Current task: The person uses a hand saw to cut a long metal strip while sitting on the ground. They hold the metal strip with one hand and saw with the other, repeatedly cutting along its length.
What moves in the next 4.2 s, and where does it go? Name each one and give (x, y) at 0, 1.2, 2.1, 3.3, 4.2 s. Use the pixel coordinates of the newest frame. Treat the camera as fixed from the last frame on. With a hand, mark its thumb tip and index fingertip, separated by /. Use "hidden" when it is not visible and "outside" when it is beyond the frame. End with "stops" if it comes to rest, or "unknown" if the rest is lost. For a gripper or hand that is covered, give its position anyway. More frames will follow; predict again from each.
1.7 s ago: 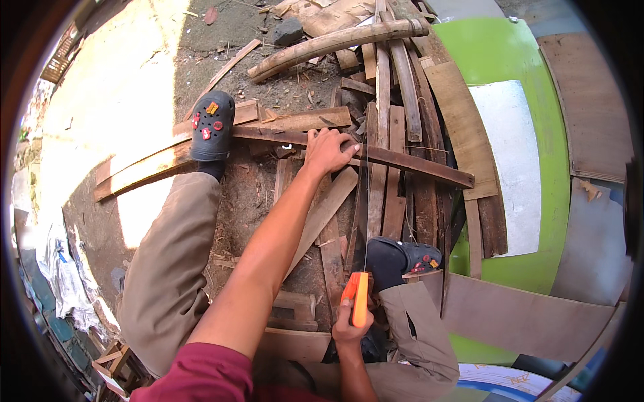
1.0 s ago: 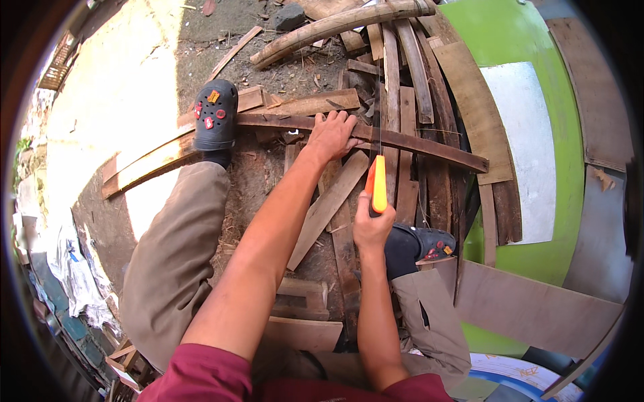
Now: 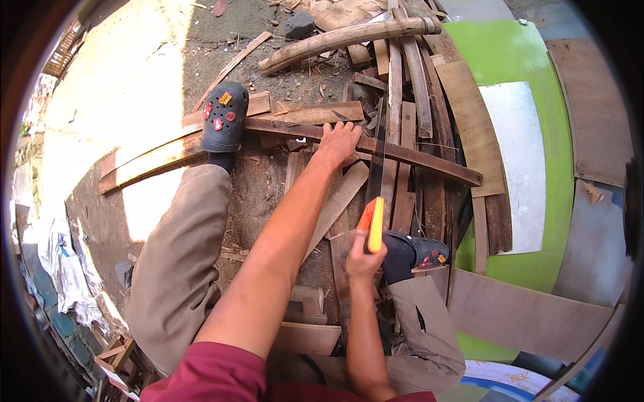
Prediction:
hand saw with orange handle: (377, 181) (368, 243) (381, 159) (366, 250) (387, 137)
right hand: (358, 232)/(355, 233) (352, 291)/(351, 294) (366, 207)/(363, 211) (343, 301)/(342, 306) (368, 180)/(366, 190)

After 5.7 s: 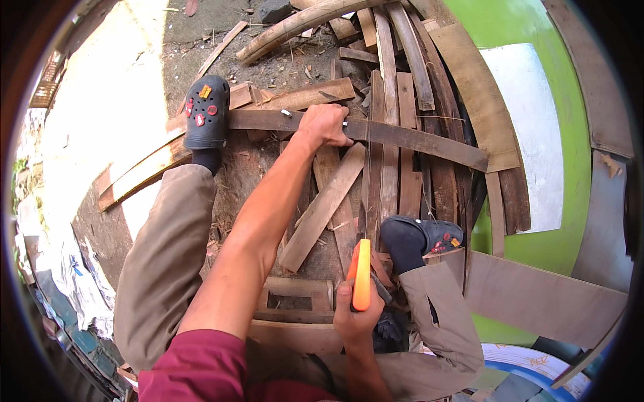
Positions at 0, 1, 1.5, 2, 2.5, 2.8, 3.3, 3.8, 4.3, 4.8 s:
hand saw with orange handle: (364, 216) (373, 205) (369, 184) (373, 170) (370, 104) (369, 168) (371, 127) (369, 122) (374, 131) (377, 171)
left hand: (347, 143)/(338, 123) (349, 132)/(334, 112) (348, 133)/(335, 112) (348, 133)/(337, 113) (350, 133)/(338, 113) (349, 132)/(336, 112) (348, 133)/(337, 113) (349, 133)/(337, 112) (348, 129)/(336, 109) (350, 134)/(337, 115)
right hand: (341, 285)/(348, 287) (350, 272)/(361, 273) (357, 237)/(360, 243) (362, 227)/(361, 229) (355, 142)/(357, 152) (357, 225)/(356, 238) (359, 177)/(357, 190) (357, 169)/(355, 175) (365, 182)/(363, 194) (371, 230)/(368, 240)

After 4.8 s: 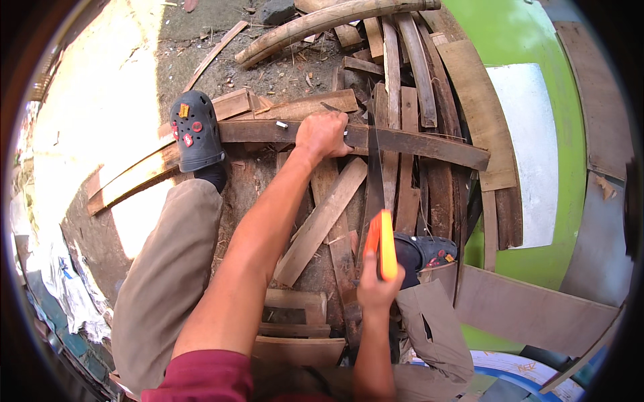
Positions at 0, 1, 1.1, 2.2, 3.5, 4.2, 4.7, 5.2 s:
hand saw with orange handle: (378, 193) (375, 232) (377, 203) (366, 235) (412, 293) (486, 358) outside outside
long dark strip with white stripes: (337, 136) (336, 139) (337, 139) (338, 135) (333, 135) (249, 192) (144, 357) outside
left hand: (350, 149)/(338, 129) (349, 150)/(335, 130) (349, 150)/(335, 130) (351, 148)/(339, 127) (329, 144)/(330, 125) (244, 194)/(233, 170) (177, 346)/(127, 391) outside
right hand: (370, 252)/(367, 261) (362, 281)/(358, 288) (365, 256)/(361, 267) (350, 282)/(347, 284) (381, 357)/(376, 360) (412, 390)/(403, 373) outside outside

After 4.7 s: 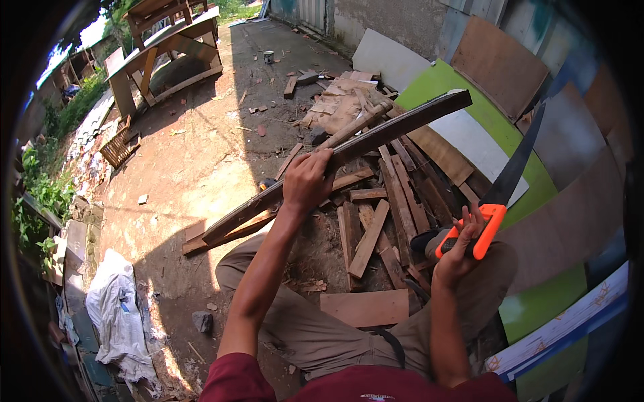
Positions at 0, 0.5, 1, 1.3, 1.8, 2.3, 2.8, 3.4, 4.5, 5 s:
hand saw with orange handle: (505, 186) (449, 179) (449, 157) (447, 172) (456, 182) (461, 180) (518, 203) (448, 200) (454, 168) (414, 190)
long dark strip with white stripes: (324, 164) (361, 171) (386, 168) (398, 186) (409, 188) (406, 190) (397, 136) (376, 201) (366, 196) (361, 195)
left hand: (332, 170)/(330, 147) (350, 178)/(351, 179) (371, 195)/(354, 165) (377, 205)/(371, 194) (365, 183)/(367, 186) (384, 218)/(373, 191) (383, 163)/(373, 144) (372, 204)/(365, 201) (369, 183)/(357, 196) (361, 183)/(354, 191)
right hand: (472, 223)/(472, 208) (468, 176)/(457, 167) (451, 143)/(448, 142) (449, 155)/(442, 156) (458, 166)/(452, 169) (466, 162)/(460, 165) (516, 199)/(512, 202) (443, 234)/(443, 238) (463, 175)/(462, 183) (430, 215)/(429, 221)

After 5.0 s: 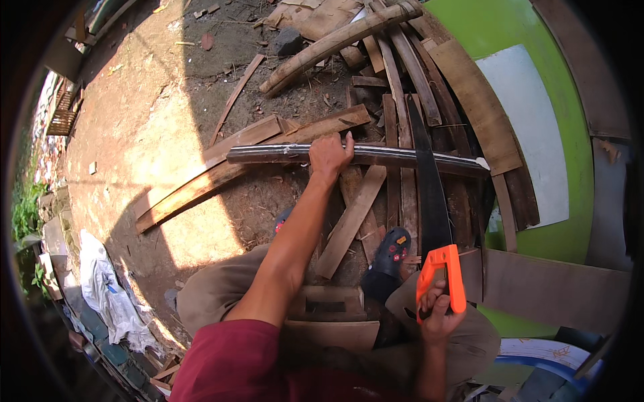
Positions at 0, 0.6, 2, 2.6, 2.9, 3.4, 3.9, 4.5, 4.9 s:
hand saw with orange handle: (435, 216) (426, 235) (384, 195) (383, 198) (383, 204) (384, 186) (384, 200) (386, 188) (387, 184)
long dark strip with white stripes: (350, 155) (367, 164) (357, 148) stops
left hand: (353, 137)/(340, 145) (360, 176)/(341, 156) (371, 143)/(350, 146) (372, 152)/(351, 146) stops
right hand: (441, 294)/(437, 282) (419, 288)/(419, 282) (382, 237)/(380, 235) (378, 240)/(378, 241) (379, 243)/(378, 245) (382, 231)/(381, 231) (382, 240)/(380, 241) (384, 233)/(384, 242) (384, 228)/(382, 231)

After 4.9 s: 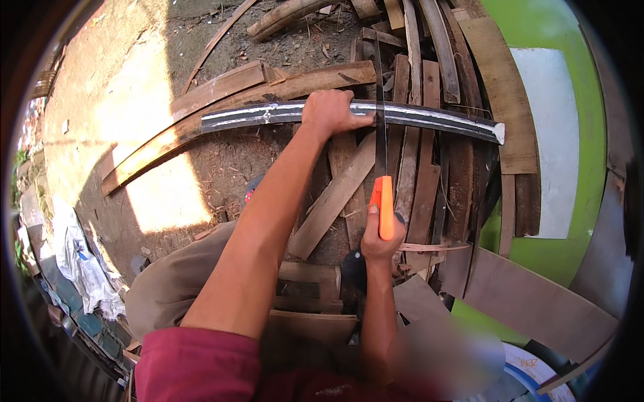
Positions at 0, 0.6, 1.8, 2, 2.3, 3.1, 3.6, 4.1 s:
hand saw with orange handle: (382, 159) (375, 187) (380, 203) (385, 127) (377, 204) (372, 202) (375, 191) (374, 205)
left hand: (371, 119)/(341, 106) (369, 118)/(340, 107) (363, 96)/(344, 107) (366, 96)/(347, 107) (362, 95)/(343, 106) stops
right hand: (373, 213)/(369, 214) (369, 231)/(366, 228) (371, 247)/(368, 246) (376, 186)/(375, 199) (368, 249)/(366, 249) (367, 242)/(363, 241) (369, 231)/(363, 229) (367, 245)/(366, 243)

